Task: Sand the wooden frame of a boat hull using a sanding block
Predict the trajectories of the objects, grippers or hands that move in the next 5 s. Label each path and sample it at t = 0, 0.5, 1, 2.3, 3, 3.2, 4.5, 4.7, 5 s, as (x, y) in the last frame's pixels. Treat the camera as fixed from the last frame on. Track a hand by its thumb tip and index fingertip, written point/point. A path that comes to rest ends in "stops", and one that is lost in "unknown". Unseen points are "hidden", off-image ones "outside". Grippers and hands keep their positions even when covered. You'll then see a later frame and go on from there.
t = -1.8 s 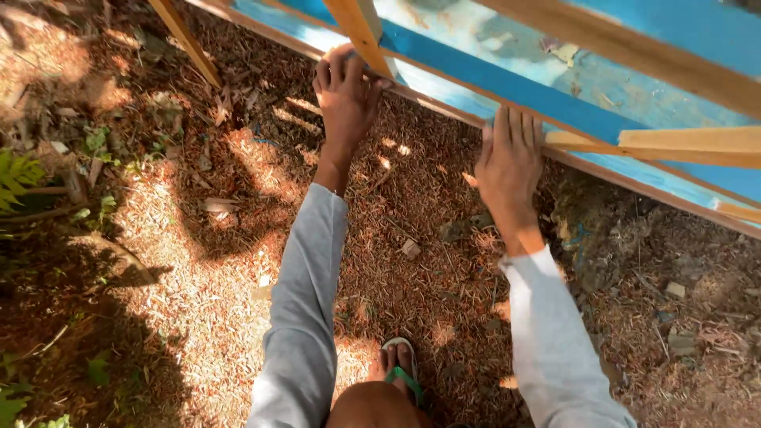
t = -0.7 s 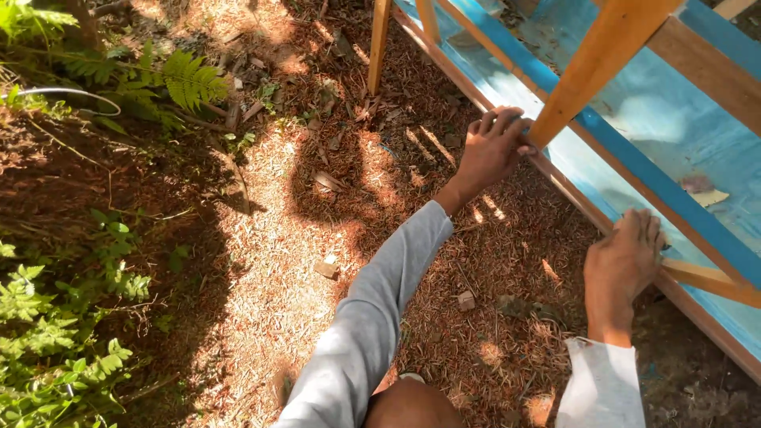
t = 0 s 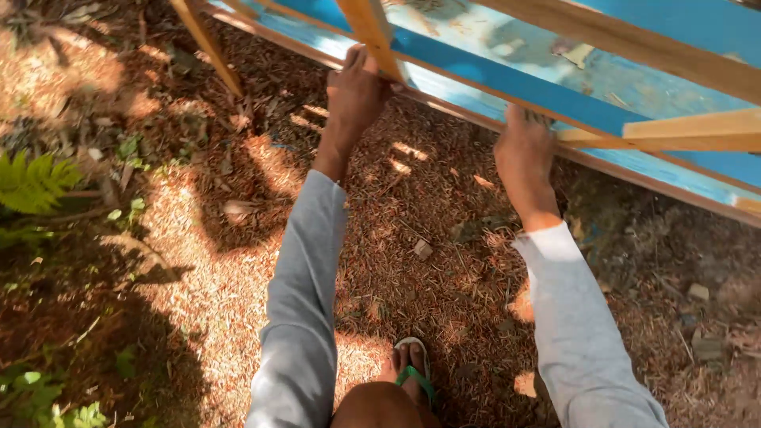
left hand: (399, 90)/(386, 47) (407, 84)/(393, 71) (406, 77)/(389, 68) (528, 166)/(564, 124) (515, 188)/(558, 124) (532, 190)/(555, 121) (530, 180)/(536, 132) (499, 169)/(533, 121) (533, 178)/(539, 124)
right hand: (507, 120)/(513, 82) (510, 120)/(523, 86) (517, 135)/(515, 118) (572, 156)/(581, 142) (579, 158)/(569, 146) (592, 172)/(592, 145) (574, 153)/(565, 147) (574, 174)/(582, 147) (578, 175)/(585, 145)

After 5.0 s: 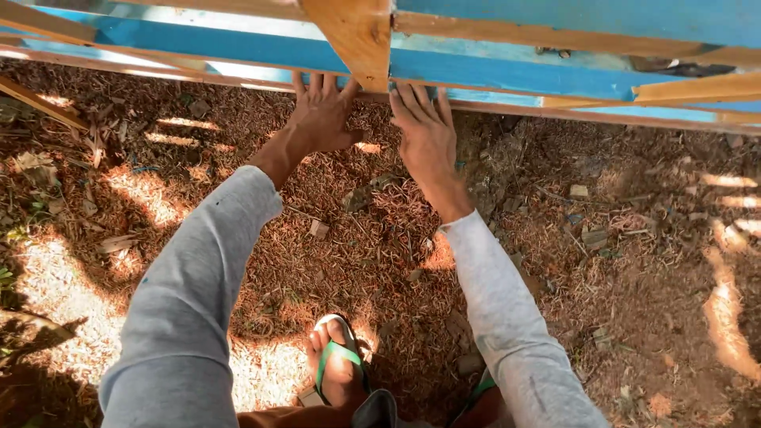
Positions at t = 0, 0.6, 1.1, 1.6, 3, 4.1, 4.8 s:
left hand: (368, 137)/(358, 82) (367, 136)/(360, 78) (362, 138)/(357, 78) (346, 129)/(351, 65) (369, 130)/(361, 70) (347, 99)/(362, 70) (357, 89)/(365, 62)
right hand: (404, 123)/(392, 93) (397, 107)/(390, 86) (407, 117)/(388, 92) (401, 87)/(395, 88) (404, 109)/(390, 107) (415, 118)/(389, 103) (414, 124)/(389, 108)

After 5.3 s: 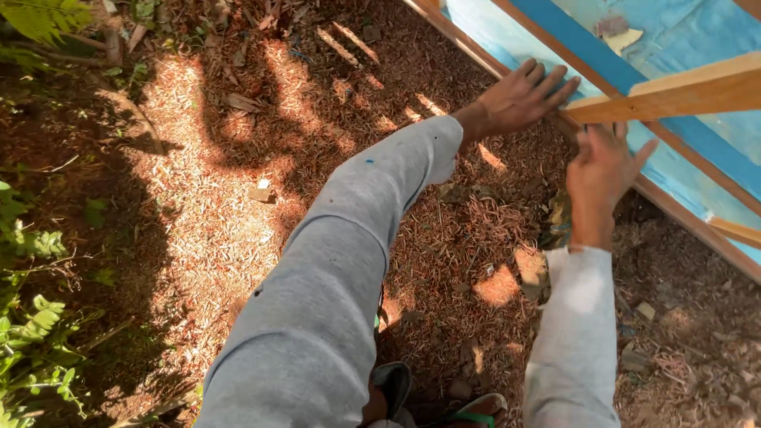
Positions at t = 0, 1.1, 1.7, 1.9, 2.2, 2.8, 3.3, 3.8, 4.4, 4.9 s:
small blue-gray sanding block: hidden hidden (656, 180) (647, 173) (634, 164) (609, 144) (599, 131) (599, 132) (674, 180) (685, 193)
left hand: (545, 100)/(578, 78) (549, 108)/(550, 88) (539, 103)/(558, 85) unknown
right hand: (595, 151)/(578, 150) (608, 159)/(604, 127) (629, 194)/(649, 156) (566, 159)/(585, 124) (618, 197)/(633, 155) (594, 170)/(598, 136) (584, 156)/(588, 123) (589, 160)/(590, 129) (641, 204)/(650, 165) (654, 208)/(669, 173)

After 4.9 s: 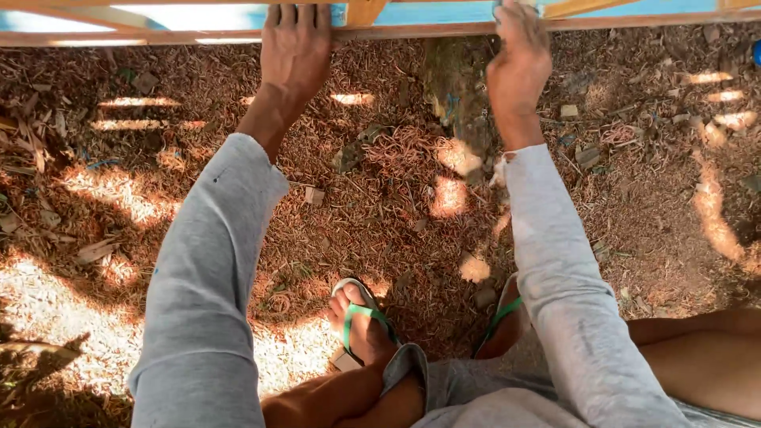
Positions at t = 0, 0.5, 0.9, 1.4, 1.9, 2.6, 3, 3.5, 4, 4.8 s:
small blue-gray sanding block: (517, 13) (516, 9) (514, 9) (516, 13) (515, 12) (406, 15) (406, 13) (406, 12) (396, 6) hidden
left hand: (332, 40)/outside (341, 41)/(324, 5) (327, 36)/(321, 8) (332, 36)/(322, 3) (330, 37)/(322, 7) (326, 31)/outside (319, 31)/outside (329, 17)/(318, 17) (346, 12)/outside (327, 18)/(321, 6)
right hand: (505, 47)/(490, 7) (508, 34)/(489, 7) (491, 44)/(478, 8) (497, 44)/(474, 19) (508, 44)/(490, 10) (413, 46)/(388, 16) (419, 53)/(394, 16) (410, 47)/(392, 13) (400, 38)/(380, 6) (464, 38)/outside

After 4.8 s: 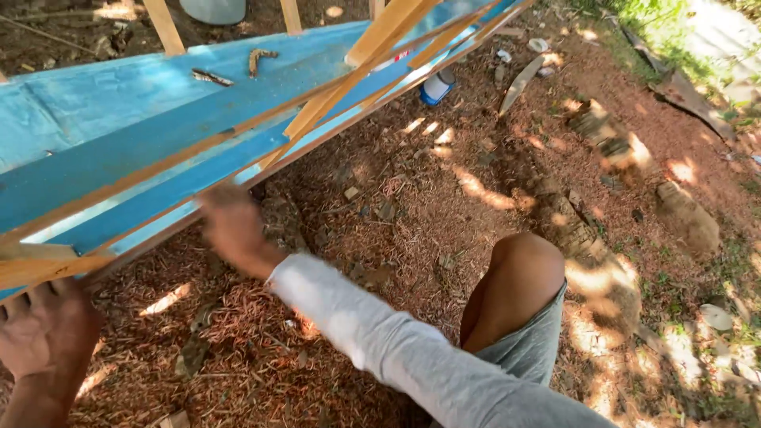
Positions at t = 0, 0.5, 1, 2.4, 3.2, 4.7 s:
left hand: (68, 287)/(53, 283) (64, 285)/(53, 281) (76, 286)/(59, 290) (73, 298)/(59, 278) (67, 307)/(66, 283) (87, 268)/(23, 254)
right hand: (215, 224)/(188, 201) (209, 222)/(177, 211) (204, 230)/(167, 215) (189, 239)/(160, 236) (236, 198)/(213, 178) (228, 208)/(207, 201)

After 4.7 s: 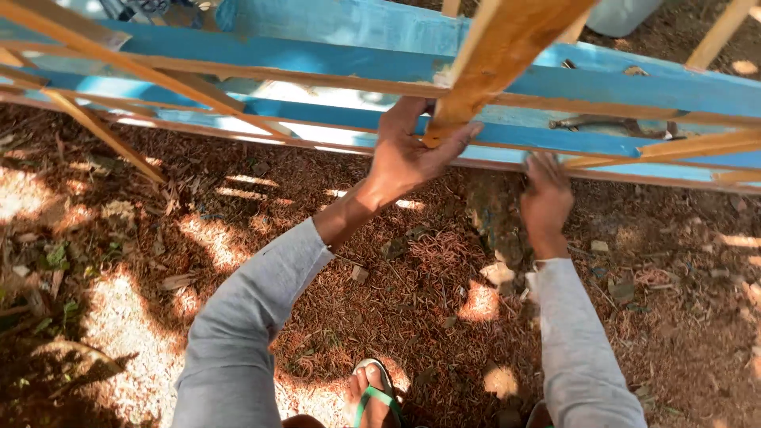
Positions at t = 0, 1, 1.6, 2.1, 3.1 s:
small blue-gray sanding block: hidden hidden (562, 212) (679, 310) (651, 301)
left hand: (468, 134)/(456, 106) (478, 132)/(470, 116) (477, 114)/(467, 110) (467, 117)/(449, 122) (524, 198)/(505, 148)
right hand: (511, 169)/(505, 154) (498, 167)/(498, 149) (570, 225)/(563, 211) (673, 317)/(669, 315) (644, 296)/(654, 299)

